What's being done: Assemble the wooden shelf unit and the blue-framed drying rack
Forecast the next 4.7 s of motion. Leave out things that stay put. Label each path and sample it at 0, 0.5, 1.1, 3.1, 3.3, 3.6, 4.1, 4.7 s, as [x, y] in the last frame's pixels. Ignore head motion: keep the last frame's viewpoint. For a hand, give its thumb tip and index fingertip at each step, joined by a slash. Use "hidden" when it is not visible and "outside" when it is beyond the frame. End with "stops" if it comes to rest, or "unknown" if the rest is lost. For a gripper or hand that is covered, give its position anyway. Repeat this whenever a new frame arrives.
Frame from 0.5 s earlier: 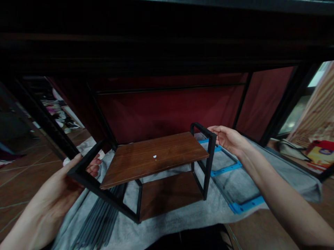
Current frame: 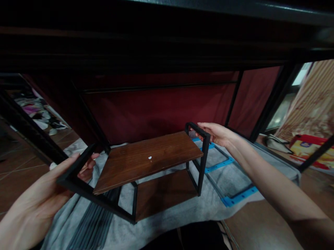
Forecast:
wooden two-tier shelf with black frame: [151, 163] [152, 164] [155, 163] outside outside [313, 227] [288, 212] [283, 206]
right hand: [195, 123]/[194, 127] [199, 126]/[196, 129] [196, 126]/[190, 129] outside unknown

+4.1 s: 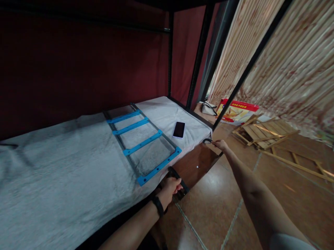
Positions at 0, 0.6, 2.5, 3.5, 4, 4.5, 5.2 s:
wooden two-tier shelf with black frame: [197, 168] [197, 163] [188, 169] stops
ladder-shaped rack frame with blue crossbars: [142, 144] [142, 144] [142, 144] [74, 173] [41, 197] [25, 206] [15, 209]
right hand: [212, 142]/[214, 146] [212, 141]/[212, 144] [178, 145]/[178, 144] [126, 175]/[128, 171] [95, 199]/[96, 192] [84, 203]/[90, 196] [81, 207]/[88, 196]

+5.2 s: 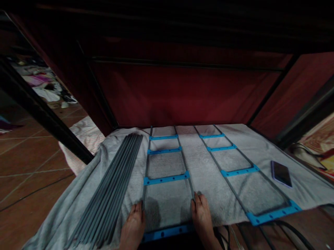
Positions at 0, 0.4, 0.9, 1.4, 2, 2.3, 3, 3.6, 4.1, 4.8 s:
gray metal rod: hidden hidden hidden hidden hidden hidden [187, 165] [229, 109] [215, 95] [208, 104]
left hand: [139, 211]/[140, 203] [138, 212]/[140, 203] [139, 213]/[141, 204] [128, 201]/[127, 199] [120, 200]/[122, 198] [125, 199]/[124, 196] [174, 201]/[175, 196] [150, 178]/[151, 173] stops
right hand: [193, 202]/[192, 193] [194, 202]/[192, 193] [194, 203]/[192, 194] [200, 196]/[198, 193] [200, 195]/[198, 194] [200, 195]/[197, 193] [181, 175]/[180, 175] [199, 129]/[202, 138] [185, 125]/[188, 131] [180, 128]/[185, 134]

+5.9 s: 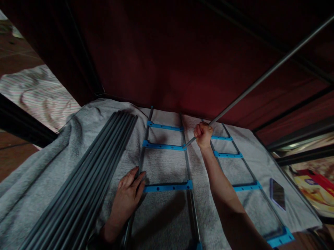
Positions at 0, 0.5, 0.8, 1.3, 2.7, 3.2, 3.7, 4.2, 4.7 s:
gray metal rod: [248, 91] [239, 94] [239, 94] [254, 70] [243, 82] stops
left hand: [143, 184]/[145, 174] [142, 184]/[145, 175] [142, 184]/[145, 175] [143, 183]/[144, 174] [143, 181]/[145, 173] [135, 181]/[138, 172] [102, 189]/[108, 182] [108, 183]/[110, 178] [136, 222]/[138, 207]
right hand: [200, 121]/[204, 132] [195, 125]/[201, 134] [198, 123]/[201, 131] [201, 118]/[199, 127] [189, 177]/[188, 171] [194, 183]/[192, 176] [192, 187]/[189, 180] [192, 186]/[189, 180] [191, 198]/[187, 188]

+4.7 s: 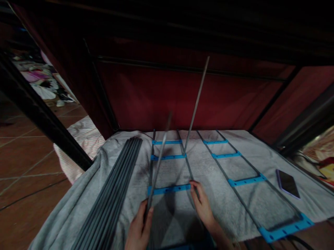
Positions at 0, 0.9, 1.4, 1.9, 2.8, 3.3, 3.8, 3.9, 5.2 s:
gray metal rod: [159, 160] [269, 152] [242, 135] [221, 105] [201, 97] [191, 92] [189, 90] [188, 90] [193, 92]
left hand: [151, 210]/[152, 202] [151, 179]/[151, 174] [151, 181]/[153, 175] [151, 182]/[153, 176] [151, 183]/[152, 174] stops
right hand: [193, 190]/[189, 184] [231, 163]/[227, 168] [214, 140]/[212, 150] [193, 122]/[192, 129] unknown

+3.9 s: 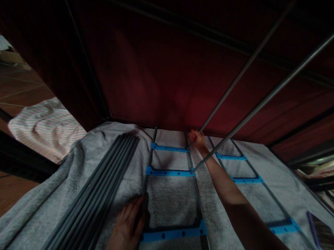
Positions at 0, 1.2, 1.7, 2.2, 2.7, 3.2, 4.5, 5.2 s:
ladder-shaped rack frame with blue crossbars: [173, 233] [174, 233] [173, 232] [173, 229] [172, 225] [171, 223] [173, 230] outside
gray metal rod: [254, 111] [254, 111] [254, 111] [254, 111] [254, 111] [254, 111] [254, 111] [258, 217]
gray metal rod: [236, 80] [240, 86] [235, 87] [227, 100] [227, 100] [227, 100] [227, 100] [226, 166]
left hand: [141, 216]/[145, 198] [140, 214]/[144, 198] [141, 213]/[144, 198] [141, 211]/[144, 195] [142, 209]/[143, 194] [141, 208]/[142, 193] [142, 216]/[141, 199] outside/[101, 209]

